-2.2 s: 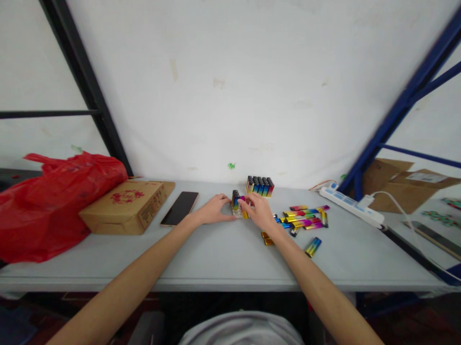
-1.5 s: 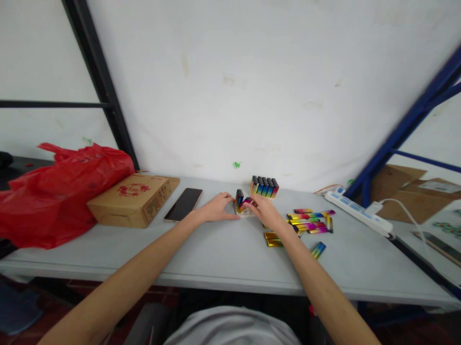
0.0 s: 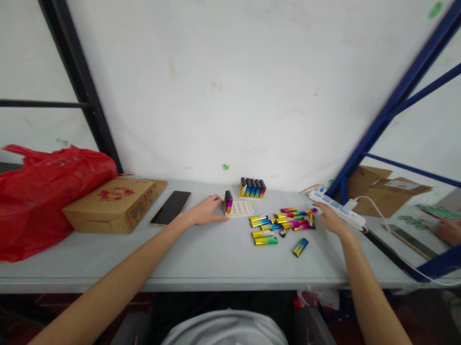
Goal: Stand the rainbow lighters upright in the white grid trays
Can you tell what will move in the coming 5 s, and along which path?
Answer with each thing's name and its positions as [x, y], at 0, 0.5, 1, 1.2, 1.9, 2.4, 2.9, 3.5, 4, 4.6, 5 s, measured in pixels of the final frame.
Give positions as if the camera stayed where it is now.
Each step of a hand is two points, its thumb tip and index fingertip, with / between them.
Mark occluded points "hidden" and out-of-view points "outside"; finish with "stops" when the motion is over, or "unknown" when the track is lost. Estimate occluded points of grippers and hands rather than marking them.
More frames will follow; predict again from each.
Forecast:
magenta and gold lighter: [312, 211] [309, 213] [308, 212] [303, 211] [286, 193] [245, 205] [245, 207] [245, 206] [238, 210] [231, 209] [229, 210]
right hand: [317, 214]/[309, 207] [309, 215]/[307, 213] [306, 215]/[306, 212] [302, 213]/[303, 212] [290, 183]/[287, 188] [235, 201]/[245, 214] [236, 204]/[243, 214] [236, 203]/[241, 211] [236, 203]/[242, 211] [227, 211]/[233, 211] [242, 203]/[246, 210]

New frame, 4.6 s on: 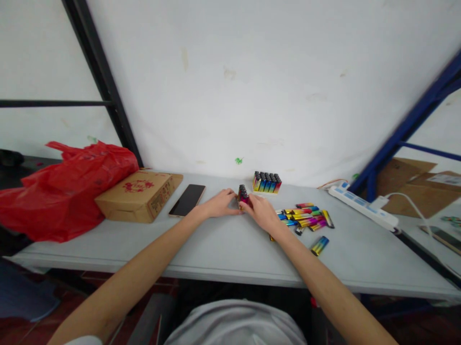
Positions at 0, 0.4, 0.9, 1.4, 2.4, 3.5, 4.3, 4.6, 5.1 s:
white grid tray: [257, 203] [259, 203] [259, 202] [255, 205] [263, 210] [259, 213] stops
magenta and gold lighter: [244, 202] [242, 203] [243, 202] [233, 203] [235, 204] stops
gold rainbow lighter: hidden hidden [272, 213] [272, 191] [268, 197] [249, 198] stops
blue and gold lighter: [275, 218] [275, 218] [275, 218] [275, 218] [275, 218] hidden [275, 218] [277, 211] [278, 192]
right hand: [241, 203]/[246, 204] [256, 196]/[260, 203] [275, 213]/[272, 210] [273, 193]/[272, 192] [266, 190]/[270, 203] [249, 197]/[249, 192] [276, 218]/[272, 215] [275, 212]/[273, 210] [271, 191]/[274, 193]

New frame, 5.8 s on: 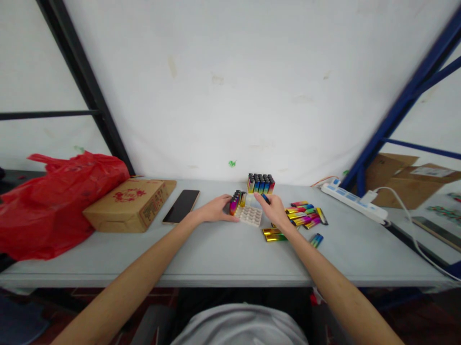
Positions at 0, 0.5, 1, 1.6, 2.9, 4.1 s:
blue and gold lighter: [265, 198] [264, 198] [263, 199] [248, 201] [241, 203] [242, 201]
right hand: [256, 194]/[266, 206] [255, 194]/[263, 205] [256, 195]/[259, 203] [249, 197]/[253, 206] [288, 224]/[284, 209] [298, 195]/[296, 189]

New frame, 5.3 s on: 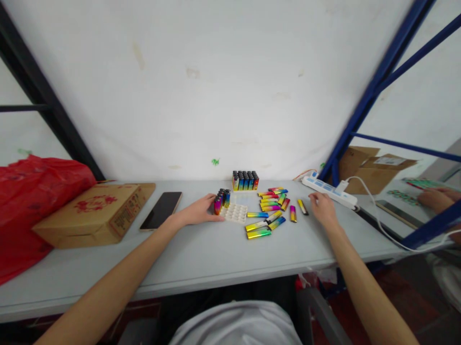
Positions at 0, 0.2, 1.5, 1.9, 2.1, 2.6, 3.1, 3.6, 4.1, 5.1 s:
gold rainbow lighter: [303, 207] [303, 207] hidden [239, 196] [239, 196] [240, 195] [232, 202] [225, 204] stops
red and gold lighter: [285, 204] [285, 204] [285, 204] [285, 204] [285, 204] [285, 204] [285, 204] [285, 204] [285, 204] [278, 192]

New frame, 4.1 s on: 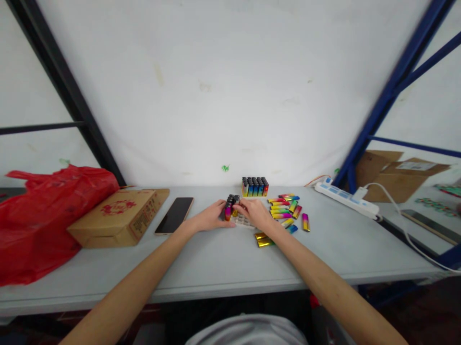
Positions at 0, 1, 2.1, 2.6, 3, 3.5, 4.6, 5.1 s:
red and gold lighter: [297, 212] [289, 198] hidden [264, 197] [250, 208] [238, 210] stops
red and gold lighter: hidden hidden hidden hidden [277, 200] [277, 200] [276, 198] [274, 187]
right hand: [234, 206]/[238, 209] [287, 195]/[284, 194] unknown

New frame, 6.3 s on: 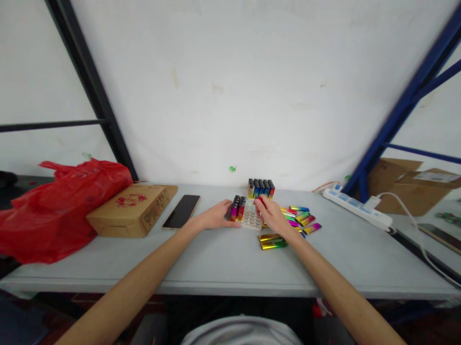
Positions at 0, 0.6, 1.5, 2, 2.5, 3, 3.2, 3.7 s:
red and gold lighter: [261, 204] [245, 216] [239, 217] stops
pink and gold lighter: hidden [285, 211] [285, 211] [285, 210] [284, 209] [279, 196] [273, 198] [272, 196]
right hand: [256, 201]/[258, 209] [243, 213]/[248, 219] [236, 216]/[239, 216] [258, 203]/[262, 212] [285, 209]/[284, 209] [278, 194]/[279, 196] [272, 193]/[273, 200] [265, 194]/[270, 205]

